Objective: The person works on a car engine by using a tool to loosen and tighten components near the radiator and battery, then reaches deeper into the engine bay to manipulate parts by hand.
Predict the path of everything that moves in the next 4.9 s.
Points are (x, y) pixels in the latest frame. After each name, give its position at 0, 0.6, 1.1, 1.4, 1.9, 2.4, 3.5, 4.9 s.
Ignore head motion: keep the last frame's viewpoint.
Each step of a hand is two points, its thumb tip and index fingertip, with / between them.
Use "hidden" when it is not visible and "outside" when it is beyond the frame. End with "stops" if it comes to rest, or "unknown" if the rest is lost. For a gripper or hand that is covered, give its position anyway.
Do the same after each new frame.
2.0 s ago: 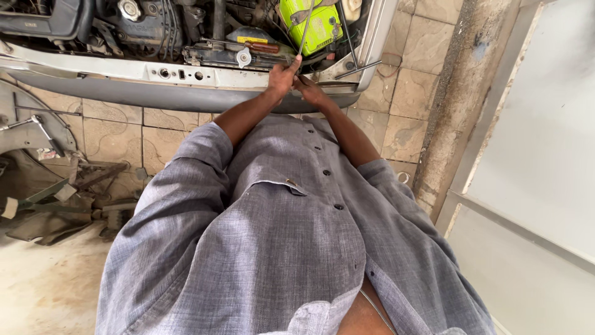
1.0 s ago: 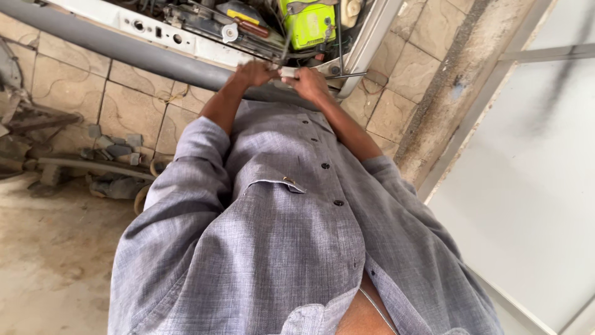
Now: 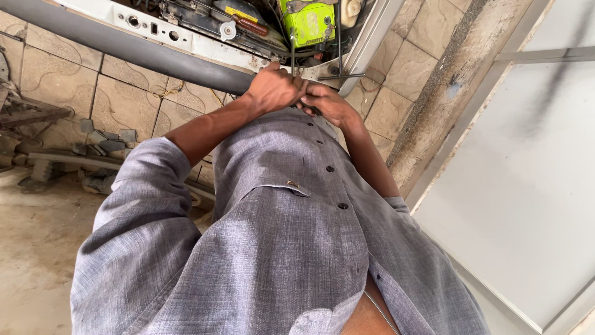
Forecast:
metal T-handle socket wrench: (293, 58) (306, 48) (308, 25) (311, 20) (311, 20) (312, 21) (320, 23) (318, 31)
left hand: (304, 86)/(287, 88) (309, 47)/(310, 40) (308, 40)/(307, 28) (308, 42)/(305, 27) (304, 44)/(305, 31) (306, 44)/(306, 31) (295, 68)/(290, 60) (295, 55)/(304, 67)
right hand: (302, 98)/(296, 98) (303, 102)/(300, 93) (304, 83)/(302, 75) (304, 81)/(303, 74) (303, 83)/(301, 75) (304, 82)/(302, 74) (299, 60)/(301, 60) (314, 56)/(316, 50)

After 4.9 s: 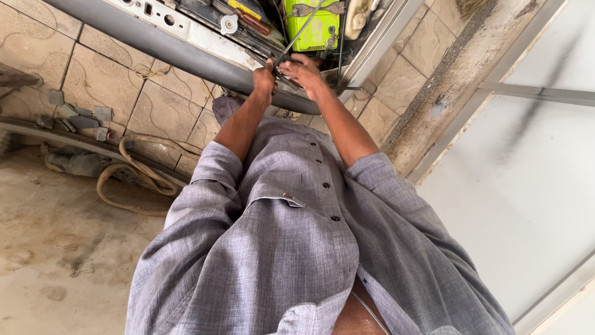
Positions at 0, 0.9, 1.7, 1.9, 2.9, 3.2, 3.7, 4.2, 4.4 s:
metal T-handle socket wrench: (295, 39) (300, 40) (299, 44) (295, 44) (294, 69) stops
left hand: (270, 60)/(278, 72) (277, 72)/(268, 65) (288, 76)/(283, 70) (281, 69)/(282, 78) (273, 98)/(280, 107) stops
right hand: (289, 64)/(292, 57) (288, 49)/(289, 50) (286, 53)/(292, 57) (297, 43)/(303, 52) outside outside outside stops

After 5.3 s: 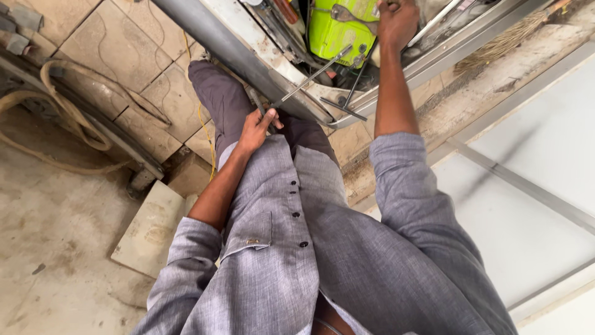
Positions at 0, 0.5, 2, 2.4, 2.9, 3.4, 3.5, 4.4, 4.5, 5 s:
metal T-handle socket wrench: (306, 82) (307, 81) (307, 83) (307, 63) (314, 65) (293, 53) (291, 53) (288, 48) stops
left hand: (272, 110)/(275, 119) (270, 110)/(274, 119) (272, 107)/(272, 114) (276, 85)/(269, 80) (267, 77)/(271, 69) (260, 72)/(258, 72) (261, 72)/(258, 71) (261, 66)/(259, 64) stops
right hand: (379, 4)/(389, 9) (381, 0)/(395, 6) (386, 4)/(390, 4) (329, 82)/(322, 66) (278, 98)/(275, 97) (269, 102)/(270, 100) (270, 102)/(270, 99) (266, 89)/(268, 83) stops

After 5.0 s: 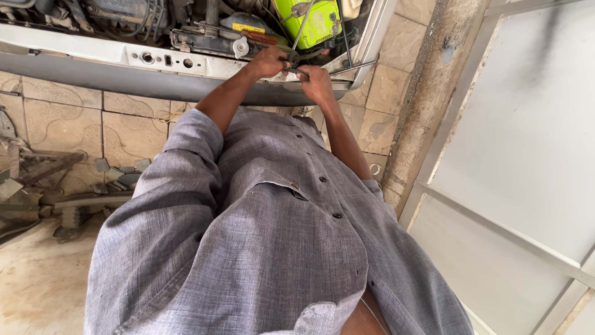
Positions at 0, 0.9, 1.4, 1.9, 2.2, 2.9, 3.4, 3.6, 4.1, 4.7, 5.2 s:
metal T-handle socket wrench: (298, 35) (296, 34) (294, 37) (294, 34) (295, 37) (297, 36) (295, 42) (296, 38) (289, 37) (291, 43) (285, 42)
left hand: (289, 64)/(288, 65) (285, 65)/(281, 57) (289, 62)/(281, 53) (280, 66)/(288, 52) (277, 59)/(249, 34) (283, 74)/(296, 62) (287, 63)/(271, 54) (287, 61)/(279, 56) (277, 70)/(280, 57) (273, 69)/(247, 54) (270, 62)/(258, 49)
right hand: (299, 76)/(297, 70) (296, 75)/(296, 68) (301, 63)/(300, 64) (296, 66)/(295, 64) (304, 71)/(301, 68) (298, 54)/(302, 55) (308, 69)/(305, 67) (303, 66)/(302, 71) (283, 58)/(288, 53) (308, 73)/(313, 67) (304, 73)/(305, 68)

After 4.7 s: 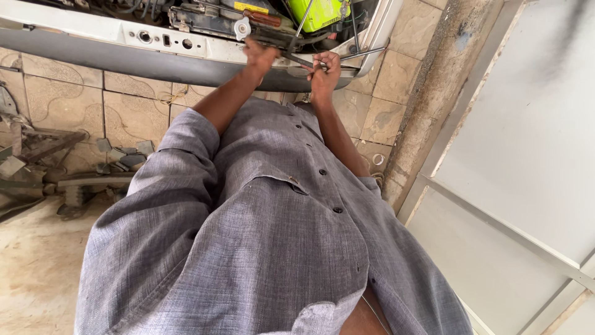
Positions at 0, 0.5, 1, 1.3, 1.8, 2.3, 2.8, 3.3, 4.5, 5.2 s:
metal T-handle socket wrench: (299, 28) (294, 27) (293, 29) (293, 29) (294, 27) (297, 19) (300, 22) (294, 22) (317, 35) (332, 24)
left hand: (280, 56)/(253, 39) (277, 48)/(265, 33) (274, 38)/(265, 30) (274, 38)/(264, 28) (277, 38)/(262, 26) (270, 42)/(252, 22) (285, 59)/(270, 34) (299, 58)/(295, 45) (292, 99)/(295, 87) (289, 88)/(288, 77)
right hand: (316, 60)/(322, 55) (312, 61)/(313, 55) (310, 66)/(301, 70) (307, 66)/(298, 80) (305, 67)/(299, 83) (273, 34)/(280, 24) (274, 38)/(279, 29) (264, 32)/(273, 27) (308, 68)/(308, 61) (329, 43)/(325, 38)

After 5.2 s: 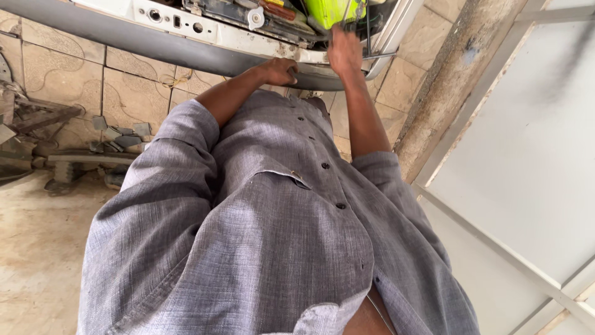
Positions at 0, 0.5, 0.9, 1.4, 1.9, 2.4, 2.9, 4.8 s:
metal T-handle socket wrench: (344, 20) (351, 13) (346, 15) (353, 9) (345, 9) (324, 34) (295, 46) hidden
left hand: (295, 82)/(295, 71) (295, 81)/(295, 71) (295, 80)/(295, 70) (296, 80)/(295, 70) (296, 80)/(296, 71) (295, 56)/(297, 58) (262, 3)/outside outside
right hand: (340, 39)/(336, 34) (339, 36)/(335, 27) (336, 38)/(333, 31) (334, 38)/(334, 30) (331, 40)/(332, 32) (318, 67)/(316, 58) (312, 78)/(312, 66) unknown

